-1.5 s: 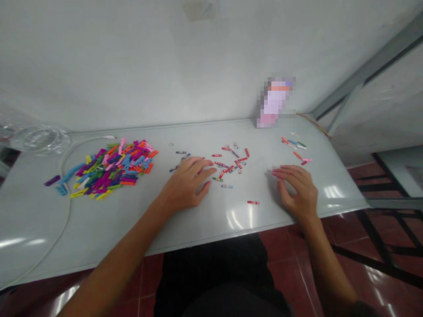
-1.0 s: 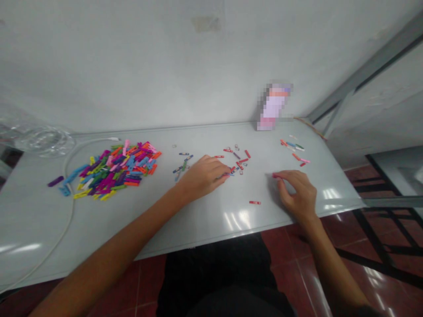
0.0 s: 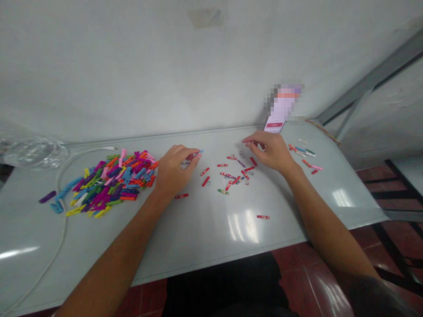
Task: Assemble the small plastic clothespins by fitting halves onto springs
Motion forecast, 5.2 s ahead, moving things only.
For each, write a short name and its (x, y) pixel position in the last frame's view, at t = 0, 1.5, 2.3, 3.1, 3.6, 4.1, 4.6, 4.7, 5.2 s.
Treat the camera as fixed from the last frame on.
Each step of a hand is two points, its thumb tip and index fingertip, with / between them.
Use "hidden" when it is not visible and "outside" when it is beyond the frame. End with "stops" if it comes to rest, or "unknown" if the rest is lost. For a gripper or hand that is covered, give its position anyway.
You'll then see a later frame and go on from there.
small metal spring: hidden hidden hidden hidden hidden hidden hidden (241, 158) (215, 169)
left hand: (200, 155)/(201, 154) (210, 179)/(216, 179) (190, 147)/(186, 146) (187, 147)/(189, 145) (199, 155)/(201, 154) (184, 145)/(185, 144) (191, 152)/(196, 152) (198, 155)/(201, 155) (216, 169)/(214, 166)
right hand: (250, 145)/(244, 145) (236, 157)/(232, 159) (233, 173)/(232, 175) (246, 148)/(240, 148) (248, 153)/(243, 152) (255, 177)/(253, 173) (251, 165)/(249, 165) (242, 161)/(241, 161) (218, 175)/(218, 171)

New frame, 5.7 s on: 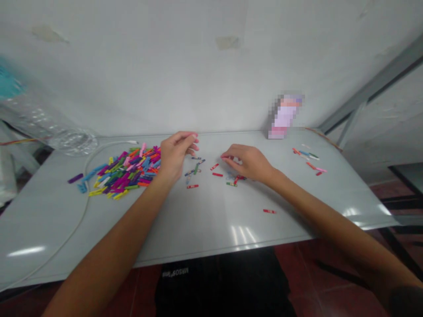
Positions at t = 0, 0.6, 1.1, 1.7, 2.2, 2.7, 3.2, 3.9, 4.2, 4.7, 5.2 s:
dark blue clothespin half: (201, 162) (211, 161) (223, 155) (230, 152) (225, 150) (226, 151) (235, 137) (225, 155) (226, 155) (226, 157) (224, 159)
left hand: (196, 137)/(195, 137) (203, 140)/(203, 135) (222, 154)/(218, 152) (222, 153)/(219, 150) (222, 155)/(219, 150) (223, 156)/(220, 153) (218, 149)/(214, 147) (224, 155)/(219, 154) (224, 158)/(219, 155) (224, 157)/(220, 157) (224, 162)/(221, 159)
right hand: (224, 159)/(221, 160) (217, 162)/(214, 161) (223, 156)/(224, 158) (229, 145)/(223, 145) (226, 156)/(223, 152) (226, 155)/(223, 152) (234, 143)/(233, 138) (224, 159)/(224, 157) stops

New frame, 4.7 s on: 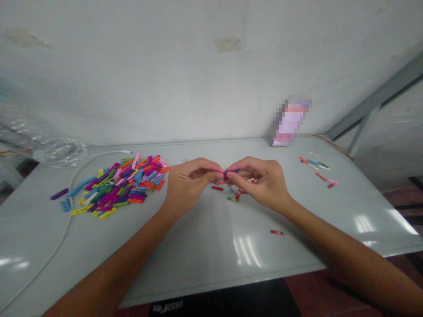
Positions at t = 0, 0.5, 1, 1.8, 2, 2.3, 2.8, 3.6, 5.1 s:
dark blue clothespin half: (228, 173) (225, 174) (224, 175) (225, 170) (226, 170) (227, 171) (226, 169) (195, 144) (225, 169)
dark blue clothespin half: hidden hidden hidden hidden hidden hidden hidden (186, 187) (229, 169)
small metal spring: hidden hidden hidden (224, 170) (225, 170) (226, 171) (225, 169) (195, 144) (225, 169)
left hand: (226, 173)/(221, 172) (225, 176)/(222, 173) (226, 177)/(222, 173) (226, 171)/(223, 168) (229, 173)/(224, 171) (232, 175)/(224, 174) (231, 171)/(221, 173) (198, 147)/(192, 145) (228, 171)/(222, 171)
right hand: (225, 178)/(227, 174) (225, 177)/(225, 173) (221, 180)/(224, 175) (225, 172)/(223, 172) (225, 171)/(222, 174) (228, 171)/(224, 174) (227, 171)/(221, 173) (214, 169)/(214, 170) (230, 171)/(227, 169)

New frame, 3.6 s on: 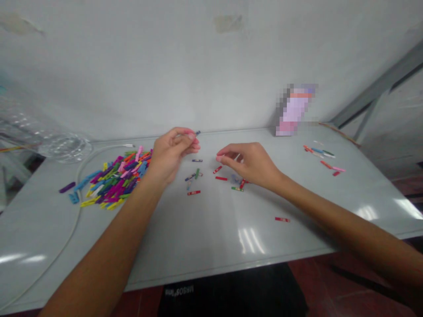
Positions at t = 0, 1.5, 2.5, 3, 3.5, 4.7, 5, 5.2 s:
dark blue clothespin half: (196, 134) (228, 158) (228, 159) (229, 157) (231, 161) (231, 166) stops
dark blue clothespin half: (190, 178) (232, 157) (230, 158) (231, 156) (232, 160) (233, 165) (234, 159) (235, 160)
small metal spring: (196, 134) (228, 158) (229, 159) (229, 157) (231, 161) stops
left hand: (200, 137)/(194, 136) (231, 159)/(225, 161) (233, 160)/(227, 163) (233, 161)/(226, 163) (237, 165)/(229, 167) (239, 169)/(232, 170) (234, 162)/(231, 165) (236, 168)/(234, 169)
right hand: (216, 159)/(216, 160) (233, 161)/(230, 159) (235, 160)/(230, 160) (235, 161)/(228, 160) (236, 161)/(232, 163) (236, 168)/(236, 172) (232, 164)/(233, 159) (234, 163)/(233, 161)

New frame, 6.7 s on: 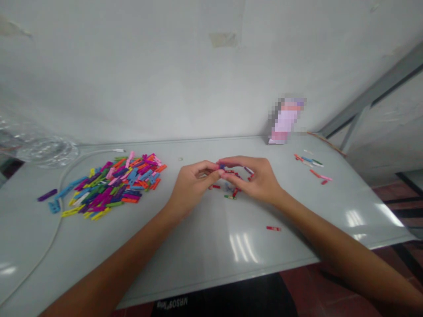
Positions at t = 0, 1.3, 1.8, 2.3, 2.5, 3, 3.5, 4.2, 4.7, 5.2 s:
dark blue clothespin half: (222, 166) (224, 169) (224, 169) (154, 169) hidden hidden hidden hidden hidden hidden
dark blue clothespin half: (223, 166) (226, 168) (226, 169) (155, 168) hidden hidden hidden hidden hidden hidden
small metal spring: hidden (224, 169) (224, 169) (154, 169) hidden hidden hidden hidden hidden hidden
dark blue clothespin half: hidden hidden hidden hidden hidden hidden (247, 186) (248, 163) (242, 169) (240, 161)
left hand: (229, 173)/(222, 173) (220, 172)/(220, 170) (220, 172)/(219, 171) (156, 173)/(153, 174) (152, 175)/(144, 165) (210, 174)/(211, 173) (209, 173)/(210, 176) (208, 170)/(210, 175) (202, 165)/(203, 167) (196, 163)/(201, 162)
right hand: (222, 177)/(219, 164) (226, 174)/(223, 170) (228, 173)/(224, 171) (238, 158)/(228, 158) (236, 161)/(227, 161) (251, 164)/(242, 165) (249, 190)/(246, 190) (254, 165)/(251, 164) (247, 172)/(239, 169) (244, 162)/(239, 164)

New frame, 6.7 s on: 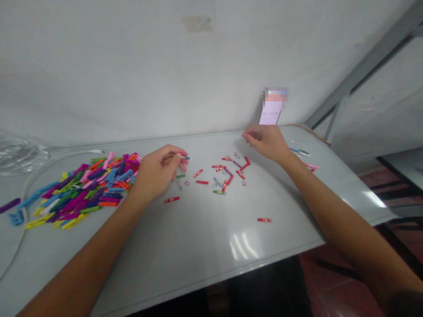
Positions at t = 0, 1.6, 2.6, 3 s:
dark blue clothespin half: (185, 158) (169, 147) (153, 149) (166, 161)
left hand: (183, 154)/(184, 155) (172, 151)/(173, 149) (160, 150)/(162, 149) (171, 161)/(173, 161)
right hand: (246, 135)/(245, 139) (240, 151)/(236, 150) (232, 155)/(228, 155) (239, 146)/(234, 147)

